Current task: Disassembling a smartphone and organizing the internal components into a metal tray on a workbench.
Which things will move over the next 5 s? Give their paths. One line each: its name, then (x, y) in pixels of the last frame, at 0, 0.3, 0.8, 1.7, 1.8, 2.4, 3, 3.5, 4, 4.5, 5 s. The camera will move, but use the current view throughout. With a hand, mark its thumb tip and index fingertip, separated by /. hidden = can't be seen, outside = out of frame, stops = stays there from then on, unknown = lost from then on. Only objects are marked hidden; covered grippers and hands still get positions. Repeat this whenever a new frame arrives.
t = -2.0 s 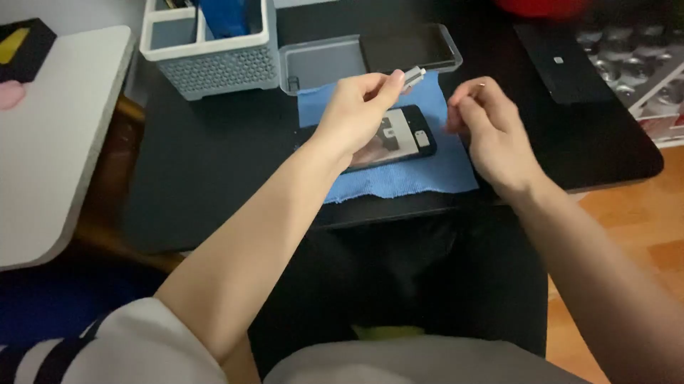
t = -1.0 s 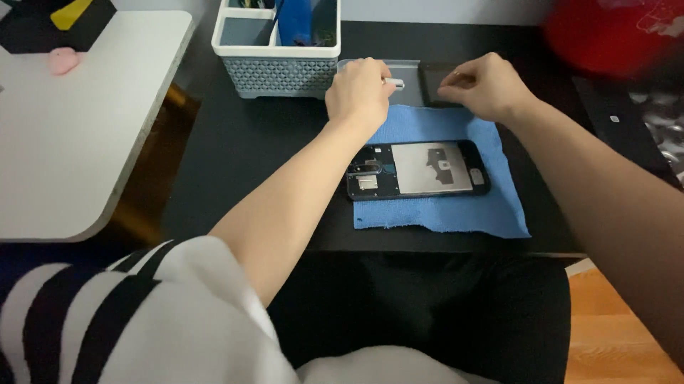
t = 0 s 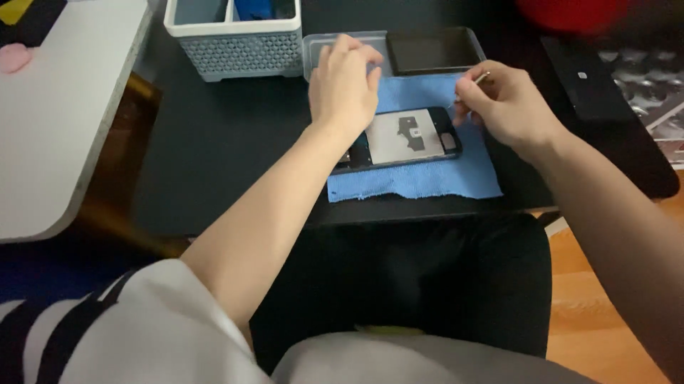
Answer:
thin metal screwdriver: (478, 81) (458, 102) (450, 103) (449, 105) (445, 107) (450, 105) (449, 104) (441, 109) (434, 113) (459, 97) (482, 118)
left hand: (376, 70)/(379, 63) (409, 110)/(407, 102) (406, 115)/(406, 112) (407, 115)/(406, 112) (405, 114)/(405, 111) (406, 116)/(406, 115) (407, 115)/(405, 112) (407, 117)/(402, 115) (409, 116)/(400, 117) (358, 61)/(353, 34) (357, 60)/(354, 54)
right hand: (458, 83)/(457, 95) (444, 96)/(450, 104) (435, 94)/(444, 104) (431, 95)/(454, 114) (432, 98)/(455, 115) (436, 100)/(449, 123) (435, 107)/(444, 111) (434, 98)/(432, 98) (440, 107)/(429, 106) (464, 85)/(454, 85) (480, 116)/(468, 111)

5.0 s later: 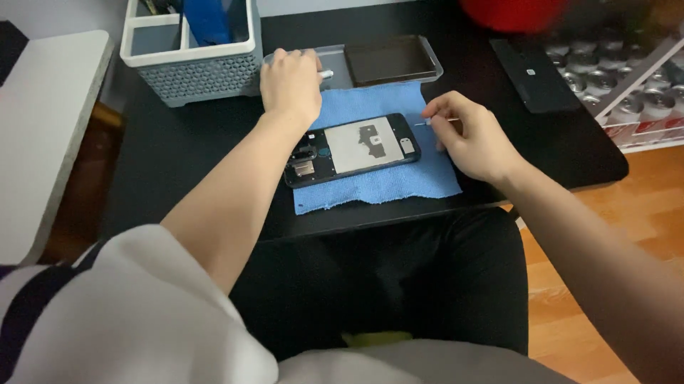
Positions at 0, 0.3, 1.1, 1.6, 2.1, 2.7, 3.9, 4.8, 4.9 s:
small silver and white cylindrical part: (325, 75) (394, 116) (395, 117) (396, 117) (371, 96) (324, 80) (319, 85) (309, 84) (309, 84)
thin metal screwdriver: (438, 122) (423, 118) (426, 112) (423, 115) (401, 110) (379, 59) (380, 75) (331, 96) (330, 96)
left hand: (318, 75)/(315, 70) (386, 118)/(389, 114) (387, 116)/(390, 113) (389, 113)/(391, 112) (361, 93)/(364, 90) (317, 79)/(317, 78) (311, 85)/(308, 72) (289, 122)/(299, 115) (291, 123)/(300, 115)
right hand: (435, 120)/(425, 116) (436, 118)/(425, 115) (433, 118)/(423, 112) (416, 135)/(416, 130) (393, 125)/(398, 123) (377, 72)/(378, 69) (378, 78)/(381, 77) (319, 99)/(329, 117) (318, 101)/(327, 116)

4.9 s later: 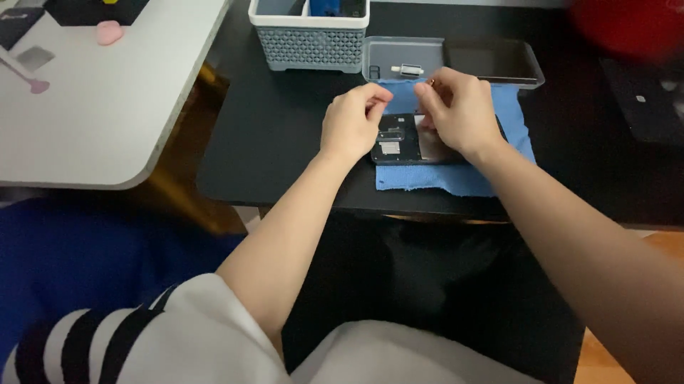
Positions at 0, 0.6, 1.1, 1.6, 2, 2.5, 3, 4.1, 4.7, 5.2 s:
thin metal screwdriver: (430, 83) hidden hidden hidden hidden hidden hidden (415, 93) hidden hidden
left hand: (382, 103)/(391, 98) (378, 104)/(389, 99) (391, 109)/(392, 107) (390, 109)/(392, 107) (394, 108)/(394, 106) (403, 116)/(396, 107) (418, 118)/(412, 115) (420, 115)/(411, 115) stops
right hand: (417, 86)/(421, 102) (412, 91)/(418, 102) (413, 96)/(419, 105) (419, 101)/(421, 106) (419, 110)/(416, 109) (408, 102)/(405, 93) (412, 107)/(404, 104) (406, 102)/(412, 105) (415, 96)/(420, 100) (410, 90)/(431, 106)

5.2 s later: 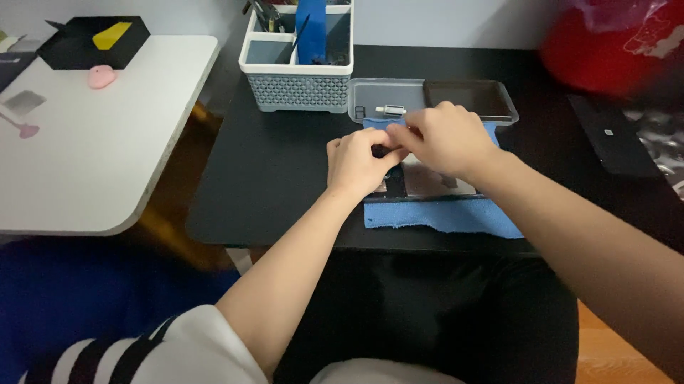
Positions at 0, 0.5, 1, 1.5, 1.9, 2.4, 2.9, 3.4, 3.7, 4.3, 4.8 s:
left hand: (410, 151)/(398, 151) (403, 153)/(395, 150) (403, 149)/(398, 151) (404, 152)/(401, 148) (407, 151)/(400, 149) (406, 152)/(399, 149) (408, 149)/(402, 150) (393, 148)/(401, 148) (380, 146)/(394, 143) (383, 145)/(394, 144) (386, 147)/(394, 140)
right hand: (396, 129)/(417, 143) (396, 141)/(402, 139) (393, 139)/(406, 139) (404, 133)/(403, 139) (400, 131)/(415, 135) (404, 133)/(403, 137) (400, 129)/(399, 132) (406, 129)/(407, 134) (408, 127)/(408, 134) (407, 128)/(409, 138) (401, 131)/(412, 141)

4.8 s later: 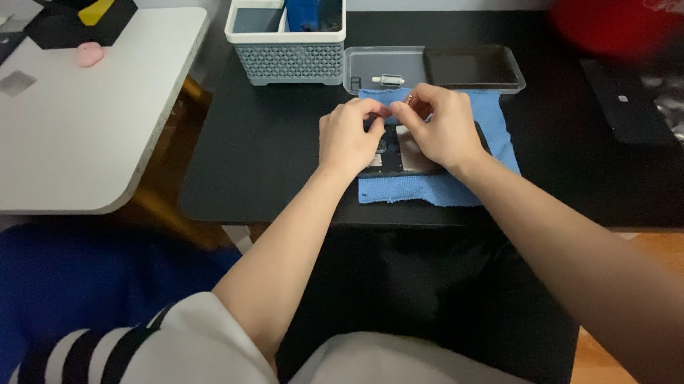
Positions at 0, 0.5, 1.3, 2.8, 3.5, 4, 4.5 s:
thin metal screwdriver: (406, 102) hidden hidden hidden (424, 114) (414, 108) (403, 97)
left hand: (380, 120)/(388, 114) (379, 120)/(386, 115) (380, 122)/(386, 118) (373, 122)/(386, 126) (372, 121)/(394, 129) (377, 121)/(389, 117) (382, 123)/(389, 116)
right hand: (394, 103)/(406, 113) (388, 108)/(393, 120) (391, 115)/(394, 115) (399, 120)/(386, 97) (428, 114)/(430, 97) (417, 87)/(416, 105) (401, 103)/(404, 107)

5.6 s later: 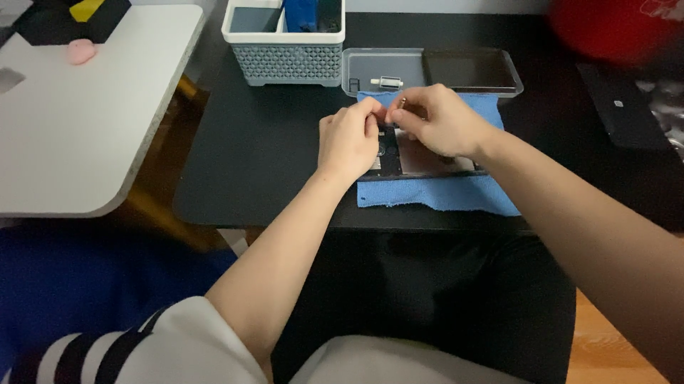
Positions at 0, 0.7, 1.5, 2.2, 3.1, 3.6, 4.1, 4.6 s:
thin metal screwdriver: (401, 107) hidden hidden hidden (405, 114) (409, 99) (421, 102) (426, 113)
left hand: (371, 119)/(385, 118) (379, 124)/(385, 111) (378, 127)/(383, 120) (378, 129)/(385, 115) (380, 124)/(387, 115) (381, 124)/(389, 119) (378, 96)/(388, 91) (384, 82)/(384, 76)
right hand: (397, 114)/(394, 123) (391, 107)/(405, 111) (392, 115)/(392, 107) (391, 120)/(385, 109) (401, 122)/(406, 105) (402, 101)/(401, 107) (420, 90)/(417, 102) (425, 98)/(426, 113)

